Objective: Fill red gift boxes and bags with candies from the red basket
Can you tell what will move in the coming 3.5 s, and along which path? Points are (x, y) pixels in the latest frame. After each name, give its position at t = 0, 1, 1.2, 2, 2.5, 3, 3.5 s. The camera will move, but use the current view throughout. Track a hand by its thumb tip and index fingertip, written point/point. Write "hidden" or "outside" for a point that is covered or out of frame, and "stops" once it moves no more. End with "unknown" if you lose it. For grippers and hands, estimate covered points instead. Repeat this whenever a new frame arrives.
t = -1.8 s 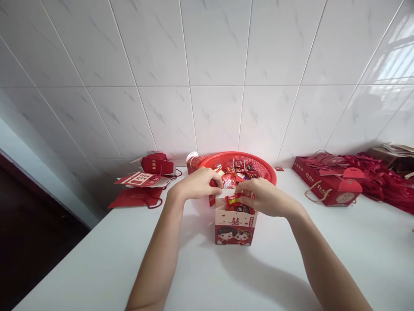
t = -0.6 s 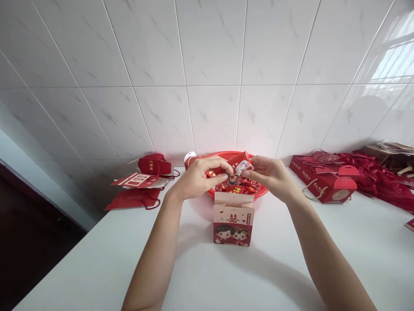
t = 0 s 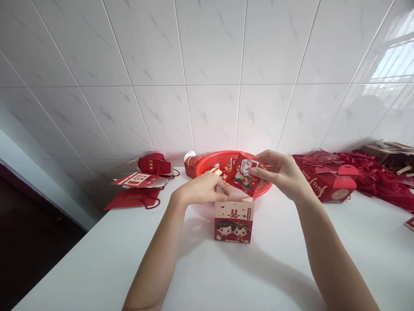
cartoon couple gift box: (234, 219) (236, 222) (237, 223) (238, 220) (241, 214) (316, 191) (372, 206)
handful of red candy packets: (245, 174) (237, 204) (237, 206) hidden hidden hidden hidden
left hand: (231, 200)/(233, 201) (229, 213)/(236, 197) (229, 214)/(238, 198) (229, 210)/(238, 196) (229, 195)/(240, 189) (235, 186)/(233, 185) (233, 191)/(234, 189)
right hand: (249, 170)/(252, 165) (241, 204)/(229, 207) (242, 207)/(227, 214) (242, 196)/(235, 191) (255, 196)/(255, 199) (341, 175)/(341, 179) (380, 193)/(401, 192)

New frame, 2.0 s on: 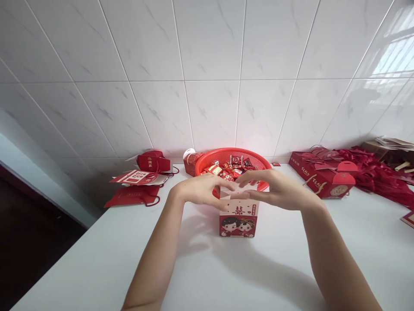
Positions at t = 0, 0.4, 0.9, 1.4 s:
cartoon couple gift box: (237, 217) (240, 210) (315, 187) (370, 201)
left hand: (228, 207)/(237, 193) (228, 192)/(239, 186) (235, 183)/(233, 182) (232, 188)/(233, 186)
right hand: (241, 193)/(234, 188) (254, 192)/(254, 195) (341, 171)/(340, 175) (379, 188)/(399, 187)

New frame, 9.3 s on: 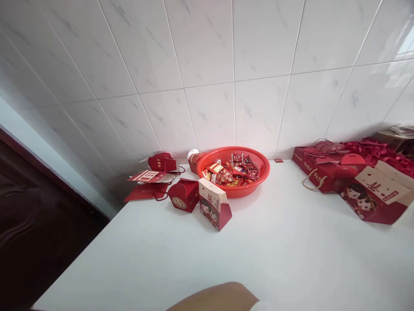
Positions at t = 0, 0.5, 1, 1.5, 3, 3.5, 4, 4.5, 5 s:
cartoon couple gift box: (214, 205) (214, 205) (214, 204) (226, 205) (244, 213) (240, 212) stops
red bag with gold characters and rope handle: hidden (138, 276) (188, 255) (185, 229) (185, 221) stops
red box with ribbon and gold lettering: hidden (106, 194) (147, 191) stops
red box with round gold emblem: hidden (146, 208) (173, 196) stops

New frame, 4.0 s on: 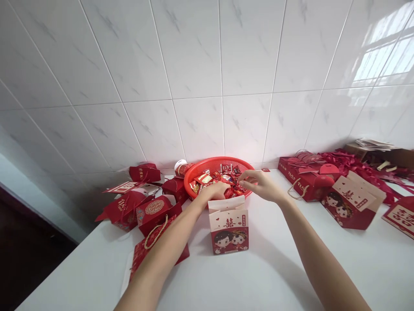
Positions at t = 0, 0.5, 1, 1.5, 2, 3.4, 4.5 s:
handful of red candy packets: hidden hidden hidden hidden (231, 171) (226, 177) (226, 179)
right hand: (239, 182)/(239, 185) (219, 178)/(221, 175) (229, 167)/(238, 172) (233, 164)/(235, 169) (232, 173)/(238, 164) (227, 170)/(231, 164) (228, 171)/(233, 165)

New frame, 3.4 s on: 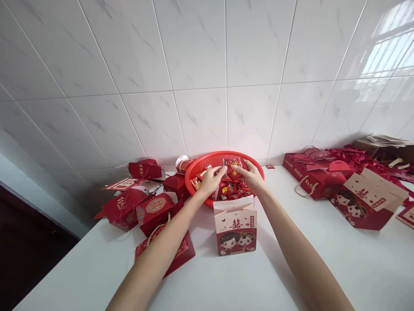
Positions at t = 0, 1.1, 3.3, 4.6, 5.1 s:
handful of red candy packets: (232, 174) (231, 175) (210, 184) (253, 169) (240, 188)
left hand: (228, 167)/(226, 175) (219, 184)/(222, 181) unknown
right hand: (232, 166)/(236, 160) (234, 168)/(238, 161) (221, 180)/(200, 181) (247, 174)/(242, 164) (235, 193)/(241, 192)

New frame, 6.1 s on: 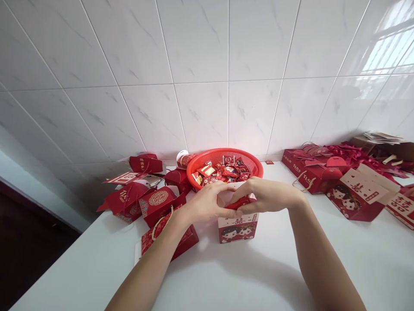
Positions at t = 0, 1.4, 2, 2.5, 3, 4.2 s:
cartoon couple gift box: (237, 224) (237, 218) (237, 218) (279, 202) (341, 197) (334, 197)
red bag with gold characters and rope handle: (169, 238) (169, 238) (169, 238) (169, 238) (169, 238) (194, 219)
left hand: (241, 215)/(245, 194) (231, 201)/(242, 185) (232, 203)/(237, 205) (230, 197)/(236, 188) (191, 187)/(190, 180) (184, 190)/(181, 193)
right hand: (237, 214)/(229, 215) (245, 192)/(240, 186) (248, 202)/(258, 201) (293, 191)/(311, 198) (349, 182)/(354, 190) (208, 229)/(219, 234)

